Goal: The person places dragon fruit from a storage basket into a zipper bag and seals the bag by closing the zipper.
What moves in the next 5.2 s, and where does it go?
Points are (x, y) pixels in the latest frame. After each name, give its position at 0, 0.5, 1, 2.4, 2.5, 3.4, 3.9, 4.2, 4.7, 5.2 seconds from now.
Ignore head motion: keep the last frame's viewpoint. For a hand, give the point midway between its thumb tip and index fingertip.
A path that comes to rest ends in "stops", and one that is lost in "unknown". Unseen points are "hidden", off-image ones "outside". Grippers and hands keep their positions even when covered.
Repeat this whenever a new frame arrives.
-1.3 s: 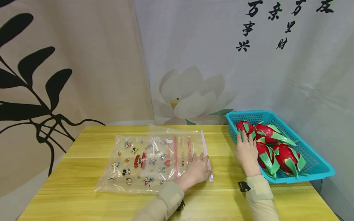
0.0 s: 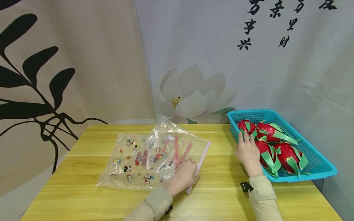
clear bag with pink zipper: (180, 150) (179, 149) (177, 142) (175, 144) (176, 143) (175, 144) (179, 139) stops
left hand: (192, 173) (188, 170) (183, 156) (160, 121) (160, 121) (158, 124) (162, 126) stops
right hand: (235, 139) (235, 139) (208, 143) (185, 161) (185, 160) (184, 162) (201, 138) (232, 111) (238, 122) (238, 125)

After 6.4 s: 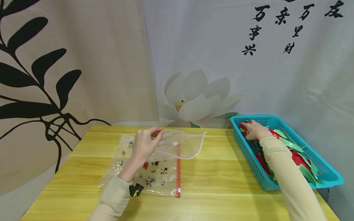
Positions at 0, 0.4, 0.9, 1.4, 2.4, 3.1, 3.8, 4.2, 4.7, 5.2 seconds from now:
clear bag with pink zipper: (180, 144) (180, 143) (179, 143) (179, 143) (172, 142) (166, 143) (167, 148) (172, 148) (173, 150) (173, 161)
red dragon fruit: (246, 130) (248, 121) (245, 115) (232, 117) (201, 135) (187, 148) (185, 147) (184, 148) (183, 148) (185, 166)
left hand: (161, 131) (160, 131) (161, 130) (161, 130) (162, 128) (163, 127) (167, 129) (169, 130) (169, 131) (171, 134)
right hand: (242, 129) (243, 121) (240, 118) (227, 124) (199, 145) (187, 158) (181, 157) stops

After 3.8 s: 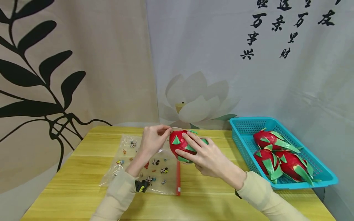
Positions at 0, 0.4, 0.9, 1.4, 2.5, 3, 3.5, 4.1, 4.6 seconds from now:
clear bag with pink zipper: (168, 147) (173, 147) (174, 148) (174, 159) (177, 155) (178, 156) (179, 155) (181, 149) (183, 151)
red dragon fruit: (186, 145) (184, 146) (183, 147) (185, 164) (185, 157) (185, 156) (186, 155) (183, 152) (181, 154)
left hand: (168, 128) (170, 130) (170, 131) (172, 133) (172, 133) (167, 136) (166, 136) (164, 130) (166, 131)
right hand: (182, 156) (182, 157) (181, 158) (183, 157) (181, 150) (188, 147) (197, 148) (200, 134) (200, 136)

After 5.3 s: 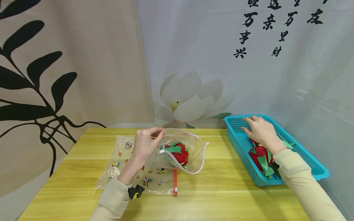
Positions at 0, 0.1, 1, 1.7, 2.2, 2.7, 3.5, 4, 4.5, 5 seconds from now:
clear bag with pink zipper: (179, 151) (179, 151) (179, 152) (179, 153) (179, 152) (179, 152) (178, 153) (176, 153) (165, 153) (168, 154)
red dragon fruit: (176, 154) (177, 154) (176, 154) (177, 154) (177, 154) (176, 153) (176, 154) (176, 155) (166, 151) (168, 157)
red dragon fruit: (262, 141) (262, 141) (261, 136) (259, 136) (260, 126) (248, 114) (228, 116) (208, 134) (190, 153) (188, 147)
right hand: (239, 124) (247, 125) (255, 133) (255, 135) (254, 126) (243, 119) (222, 123) (204, 140) (187, 159) (181, 152)

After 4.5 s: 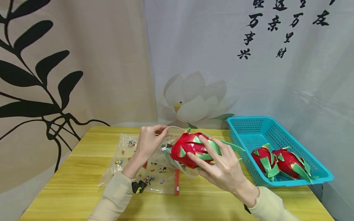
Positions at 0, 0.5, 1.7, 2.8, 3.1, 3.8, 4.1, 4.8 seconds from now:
clear bag with pink zipper: (168, 152) (170, 153) (171, 151) (173, 148) (174, 148) (175, 152) (174, 148) (176, 153)
red dragon fruit: (169, 150) (171, 156) hidden hidden hidden hidden (177, 142) (180, 144)
red dragon fruit: (194, 150) (191, 145) (176, 149) (172, 148) (172, 149) (173, 151) (168, 151) (172, 160)
left hand: (165, 129) (165, 130) (165, 131) (166, 124) (166, 122) (165, 124) (161, 126) (162, 158)
right hand: (190, 158) (184, 151) (167, 156) (169, 154) (181, 153) (194, 158) (198, 149) (194, 137)

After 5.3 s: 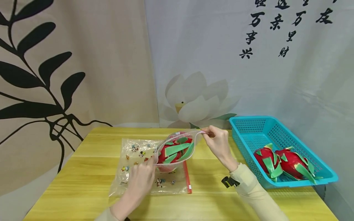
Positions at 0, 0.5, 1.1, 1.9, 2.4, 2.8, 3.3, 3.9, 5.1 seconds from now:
clear bag with pink zipper: (175, 151) (176, 138) (178, 141) (181, 147) (185, 146) (185, 146) (185, 146) (182, 147) (179, 151)
red dragon fruit: (170, 155) (169, 140) (171, 143) (175, 150) (177, 150) (178, 150) (178, 150) (172, 152) (170, 155)
left hand: (152, 161) (147, 137) (146, 139) (154, 148) (156, 149) (157, 152) (157, 151) (153, 150) (147, 156)
right hand: (199, 131) (207, 119) (211, 125) (203, 138) (162, 151) (159, 152) (161, 151) (172, 147) (210, 150)

